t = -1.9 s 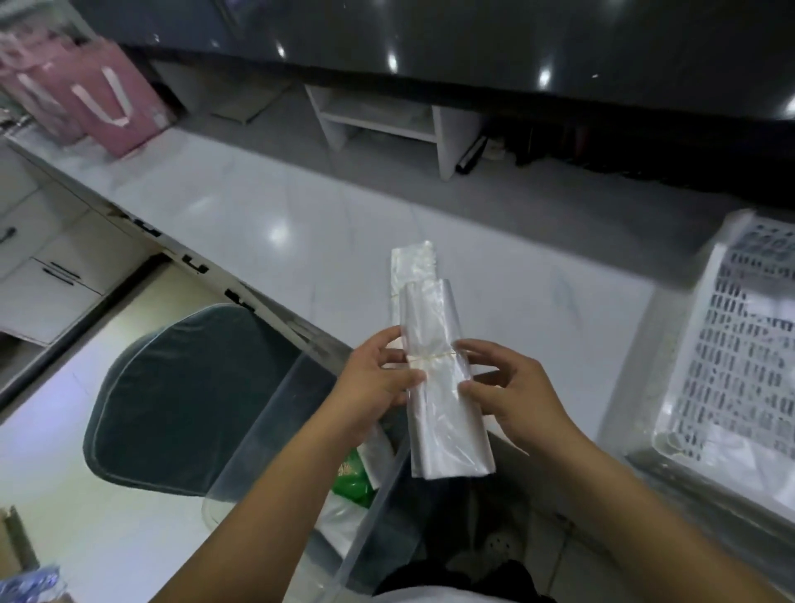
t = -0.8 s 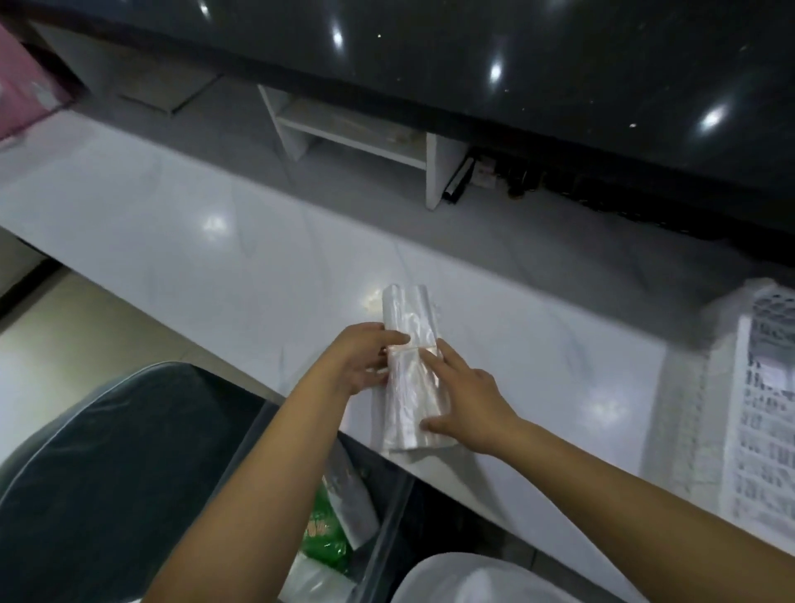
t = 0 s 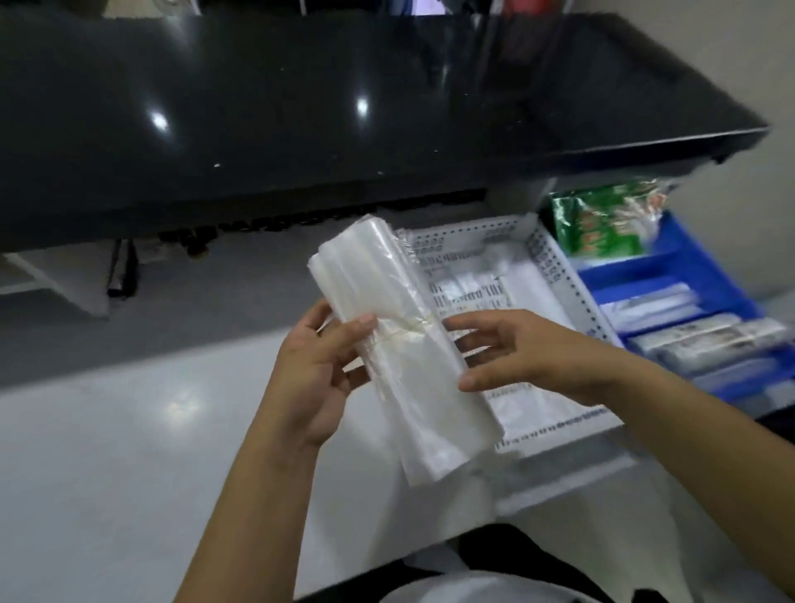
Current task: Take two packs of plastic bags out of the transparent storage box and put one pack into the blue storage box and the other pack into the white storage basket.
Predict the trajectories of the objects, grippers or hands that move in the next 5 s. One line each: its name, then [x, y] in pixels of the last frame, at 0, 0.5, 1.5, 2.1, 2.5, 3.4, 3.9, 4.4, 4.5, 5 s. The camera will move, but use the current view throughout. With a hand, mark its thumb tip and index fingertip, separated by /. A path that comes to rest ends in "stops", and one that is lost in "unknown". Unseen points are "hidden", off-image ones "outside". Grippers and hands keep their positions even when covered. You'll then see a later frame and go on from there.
clear plastic bag bundle: [405, 348] [644, 291] [653, 264] [627, 285] [634, 279] [643, 272] stops
left hand: [378, 322]/[367, 291] [673, 274]/[631, 247] [640, 260]/[653, 237] [615, 282]/[622, 260] [622, 280]/[627, 246] [656, 364]/[598, 320] outside outside outside outside
right hand: [462, 390]/[439, 327] [695, 325]/[671, 297] [693, 249]/[673, 239] [665, 266]/[639, 261] [667, 281]/[658, 244] [662, 319]/[623, 266] outside outside outside outside

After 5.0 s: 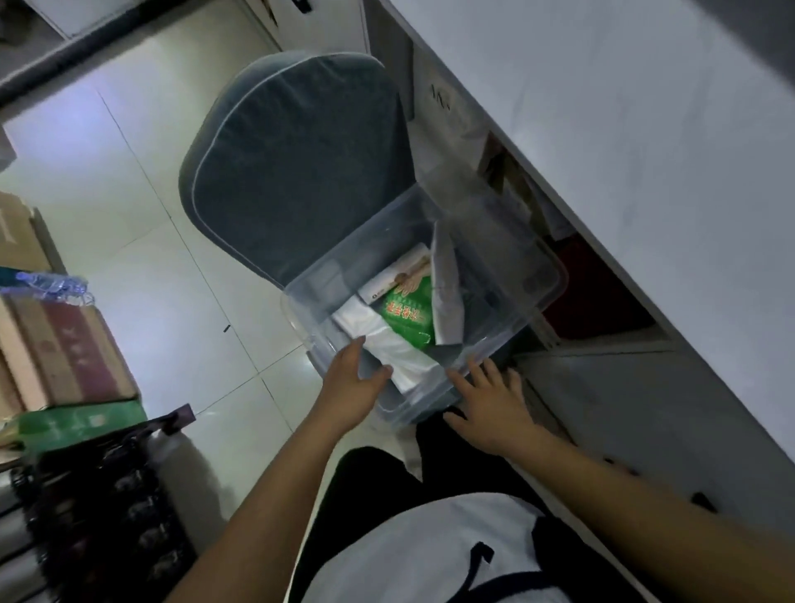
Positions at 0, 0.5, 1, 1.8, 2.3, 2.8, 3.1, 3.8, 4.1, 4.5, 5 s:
white plastic bag bundle: [385, 343] [382, 341] [386, 340] [494, 411] outside outside outside outside outside outside outside
left hand: [389, 363]/[362, 334] [396, 325]/[399, 344] [402, 348]/[400, 350] [467, 470]/[488, 423] outside unknown
right hand: [444, 413]/[447, 364] [442, 428]/[441, 376] [410, 413]/[429, 379] [521, 547]/[513, 496] outside outside unknown

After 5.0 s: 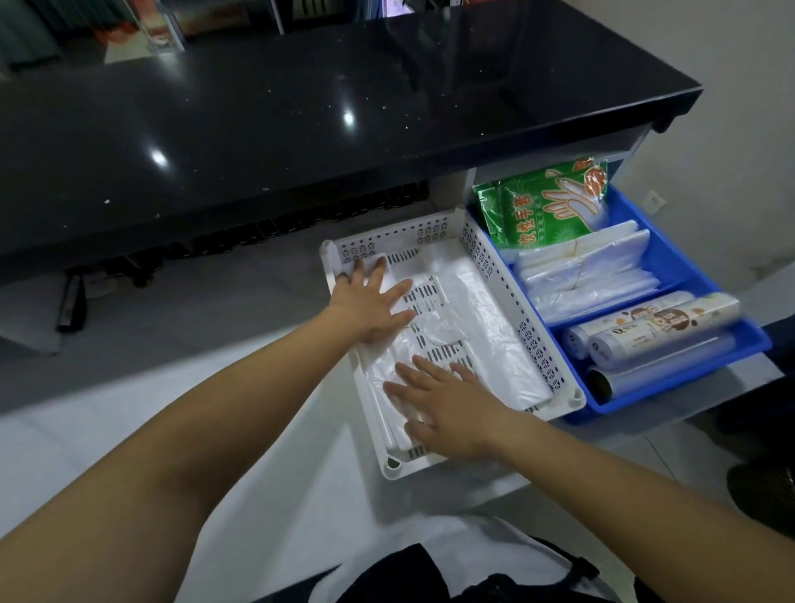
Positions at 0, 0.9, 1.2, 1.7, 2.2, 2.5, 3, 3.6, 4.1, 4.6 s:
white plastic bag bundle: [388, 357] [385, 332] [385, 332] [385, 332] [385, 332] [385, 332] [385, 332] [385, 332] [385, 332] hidden
white plastic bag bundle: outside outside outside outside outside outside outside outside [533, 561] [421, 360]
left hand: [414, 309]/[407, 274] outside outside outside outside outside outside outside [430, 502]/[411, 450] [376, 301]/[363, 260]
right hand: [406, 419]/[386, 376] outside outside outside outside outside outside outside [582, 562]/[550, 511] [455, 375]/[438, 327]

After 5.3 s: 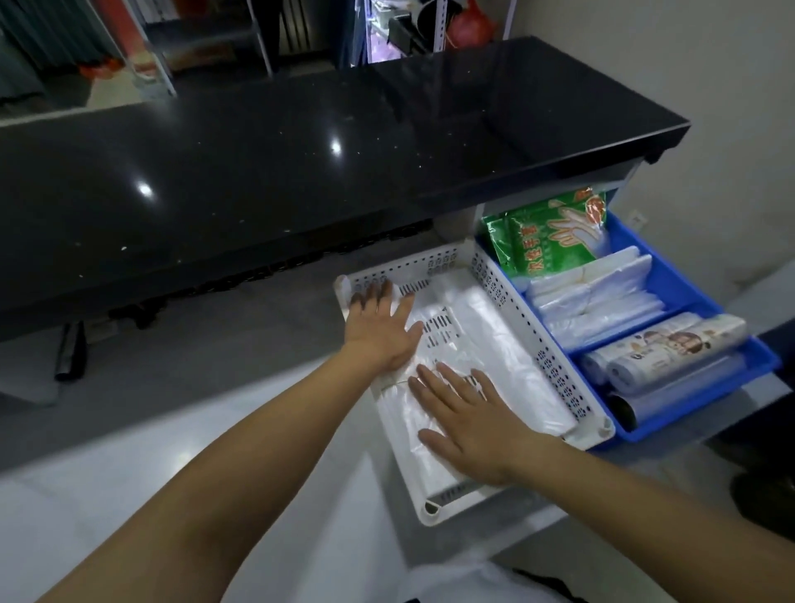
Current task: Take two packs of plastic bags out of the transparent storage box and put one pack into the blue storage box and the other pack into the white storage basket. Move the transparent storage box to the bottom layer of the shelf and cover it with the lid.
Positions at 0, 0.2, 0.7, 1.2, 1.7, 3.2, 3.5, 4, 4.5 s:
left hand: [420, 319]/[408, 287] [421, 316]/[409, 284] [400, 344]/[389, 287] outside outside outside unknown
right hand: [421, 430]/[414, 376] [421, 443]/[414, 382] [447, 468]/[422, 405] outside outside outside outside outside outside

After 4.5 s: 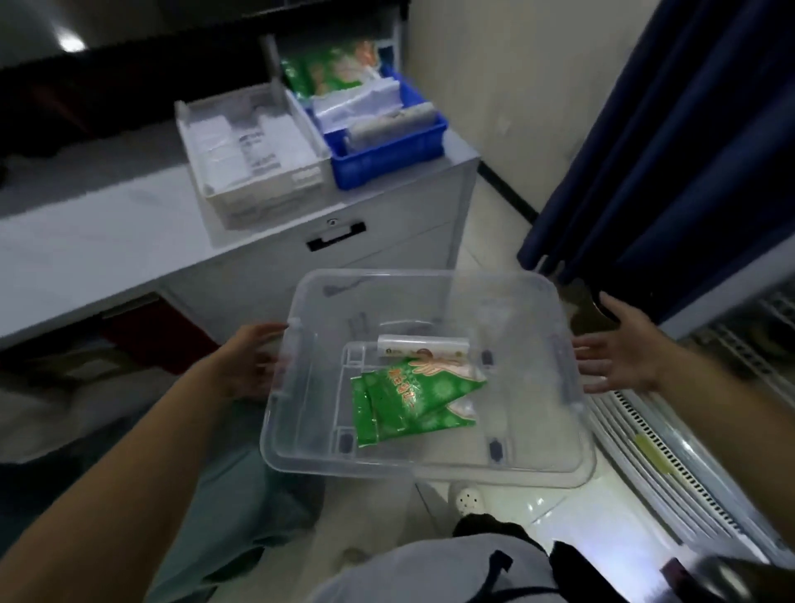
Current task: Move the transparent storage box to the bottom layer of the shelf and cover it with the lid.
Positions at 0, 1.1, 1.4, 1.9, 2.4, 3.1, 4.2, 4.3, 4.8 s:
transparent storage box: [426, 379] [583, 188] [568, 153] [508, 91] [441, 56] [377, 17] outside outside outside
left hand: [292, 330]/[298, 339] [578, 61]/[560, 81] [565, 41]/[548, 61] outside/[479, 1] outside outside outside outside outside
right hand: [594, 294]/[569, 348] [783, 176]/[712, 210] [741, 119]/[679, 156] [626, 59]/[602, 79] outside/[514, 16] outside outside outside outside

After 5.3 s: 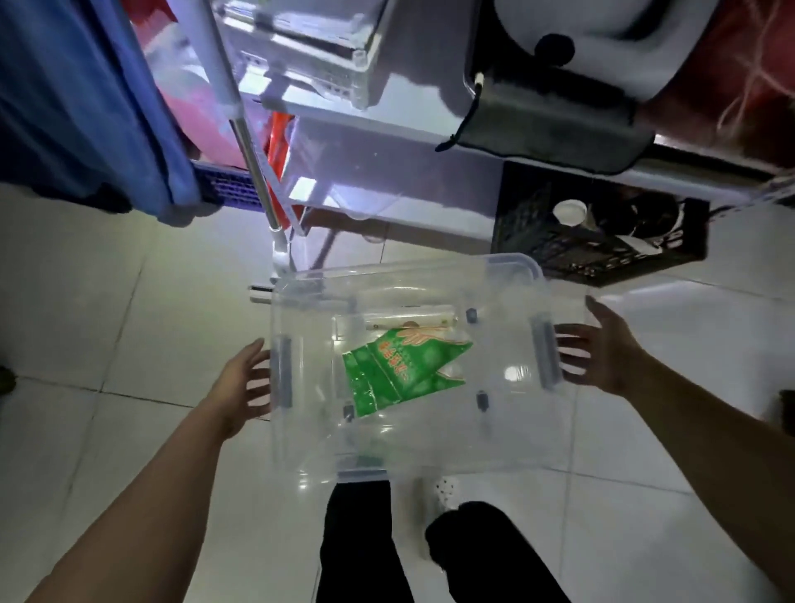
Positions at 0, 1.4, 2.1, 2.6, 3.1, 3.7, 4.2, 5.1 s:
transparent storage box: [416, 367] [415, 323] [412, 330] stops
transparent box lid: [366, 174] [366, 174] [385, 169] [397, 217] [409, 261] [408, 323] [419, 318] [414, 323]
left hand: [266, 344]/[284, 358] [349, 296]/[337, 292] [368, 232]/[369, 214] [367, 268]/[377, 258] [363, 294]/[365, 277] [349, 270]/[339, 251] [353, 278]/[349, 257] [353, 277]/[351, 256]
right hand: [579, 297]/[547, 333] [489, 317]/[494, 313] [468, 337]/[483, 316] [468, 339]/[483, 318] [478, 290]/[514, 271] [502, 317]/[513, 301] [495, 299]/[511, 290] [489, 311]/[503, 293]

